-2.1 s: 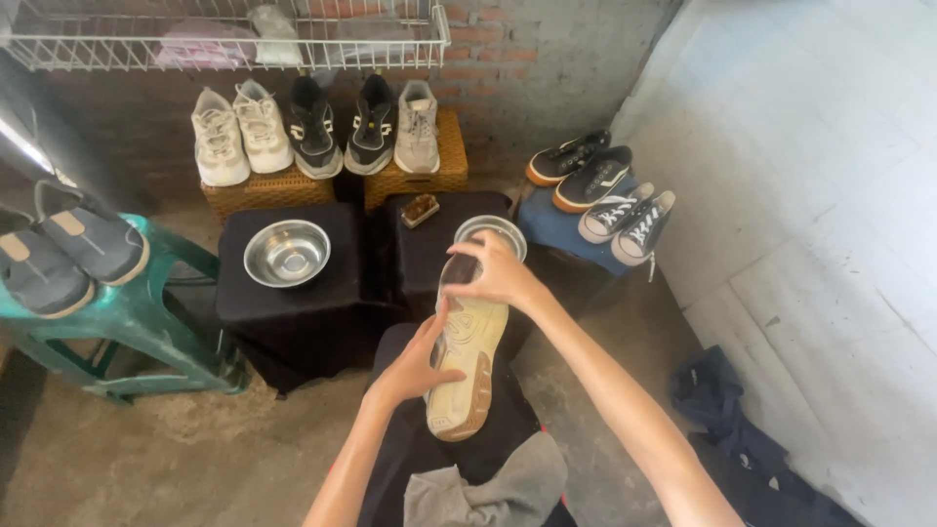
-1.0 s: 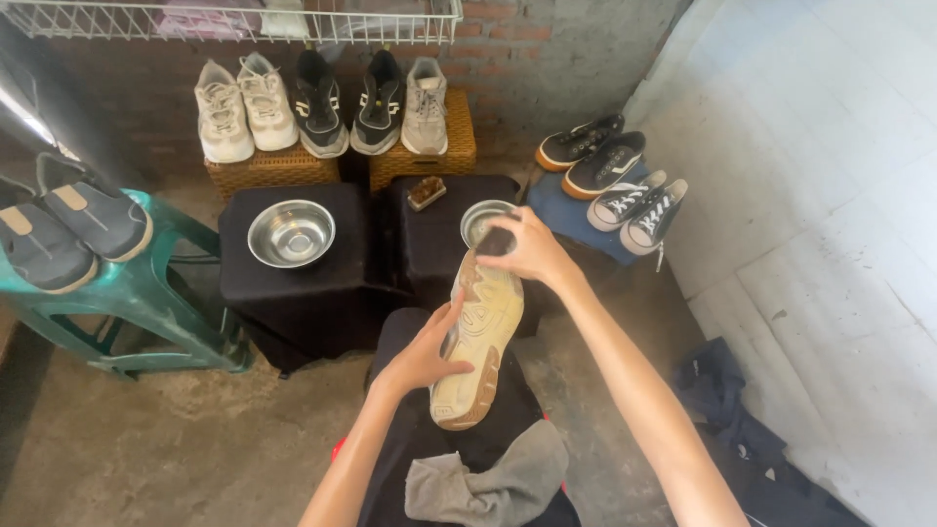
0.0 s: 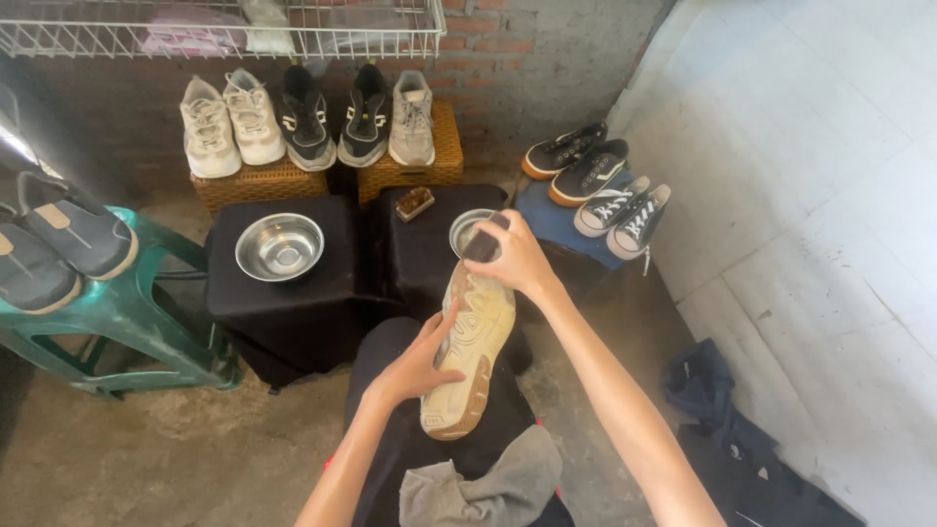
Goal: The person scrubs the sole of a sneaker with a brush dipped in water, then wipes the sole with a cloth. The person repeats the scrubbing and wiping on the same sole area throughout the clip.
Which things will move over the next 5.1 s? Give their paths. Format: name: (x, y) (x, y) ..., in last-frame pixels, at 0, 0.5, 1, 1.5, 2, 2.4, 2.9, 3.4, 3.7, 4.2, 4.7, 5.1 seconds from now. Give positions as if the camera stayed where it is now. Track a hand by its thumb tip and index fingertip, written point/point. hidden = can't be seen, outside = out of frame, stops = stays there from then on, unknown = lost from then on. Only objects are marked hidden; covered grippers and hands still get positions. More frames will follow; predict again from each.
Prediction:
dark-backed scrub brush: (485, 240) (495, 268) (487, 241) (483, 259) (490, 241) (467, 266) (489, 240) (467, 267) (469, 268) (500, 240) (499, 265) (510, 286)
right hand: (462, 269)/(477, 229) (483, 301)/(482, 257) (480, 280)/(473, 235) (473, 300)/(466, 249) (466, 280)/(476, 236) (449, 293)/(454, 246) (471, 257)/(486, 229) (448, 293)/(456, 251) (451, 301)/(454, 256) (478, 272)/(486, 225) (477, 292)/(486, 244) (496, 316)/(500, 262)

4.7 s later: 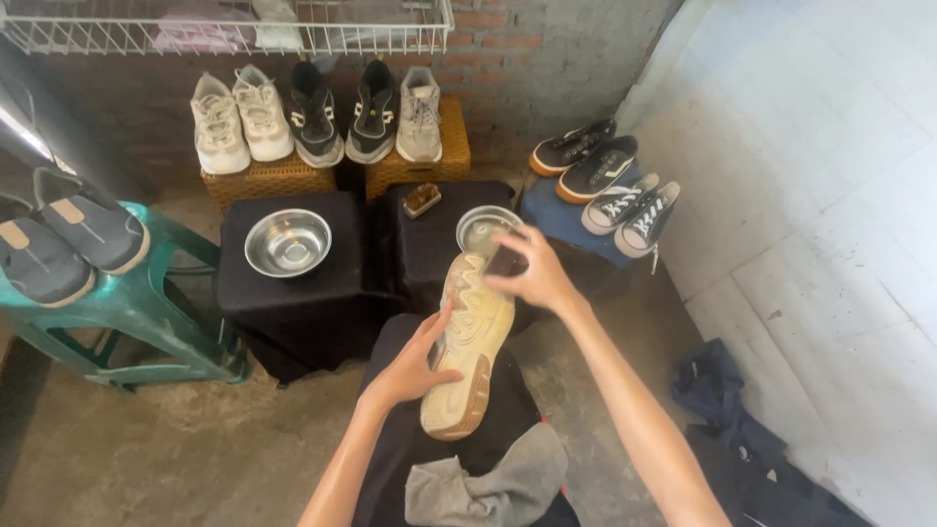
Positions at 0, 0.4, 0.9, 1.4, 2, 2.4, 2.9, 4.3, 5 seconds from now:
dark-backed scrub brush: (505, 261) (516, 282) (502, 293) (509, 289) (512, 309) (516, 309) (509, 264) (510, 281) (514, 288)
left hand: (467, 382)/(451, 302) (463, 388)/(452, 305) (474, 309)/(466, 246) (481, 316)/(470, 255) (479, 317)/(466, 257) (483, 322)/(471, 259) stops
right hand: (483, 288)/(492, 240) (501, 312)/(506, 258) (490, 338)/(488, 273) (521, 329)/(484, 263) (526, 335)/(481, 275) (529, 344)/(491, 283) (520, 305)/(486, 234) (523, 324)/(488, 251) (526, 332)/(492, 259)

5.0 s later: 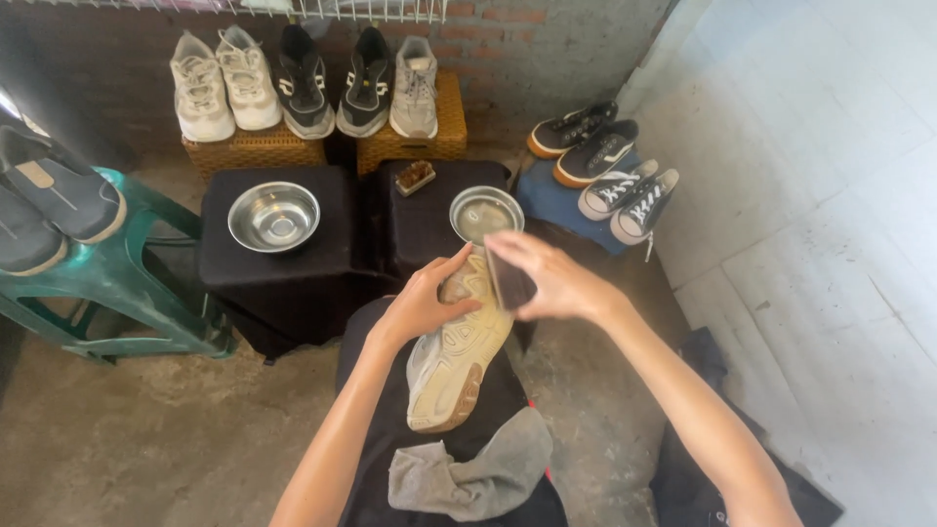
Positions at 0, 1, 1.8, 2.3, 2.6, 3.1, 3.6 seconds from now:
dark-backed scrub brush: (509, 277) (515, 288) (510, 268) (514, 254) (516, 288) (506, 266) (509, 248)
right hand: (521, 321)/(488, 246) (522, 332)/(493, 252) (522, 310)/(483, 233) (512, 301)/(500, 218) (523, 332)/(495, 255) (503, 314)/(492, 234) (498, 290)/(496, 208)

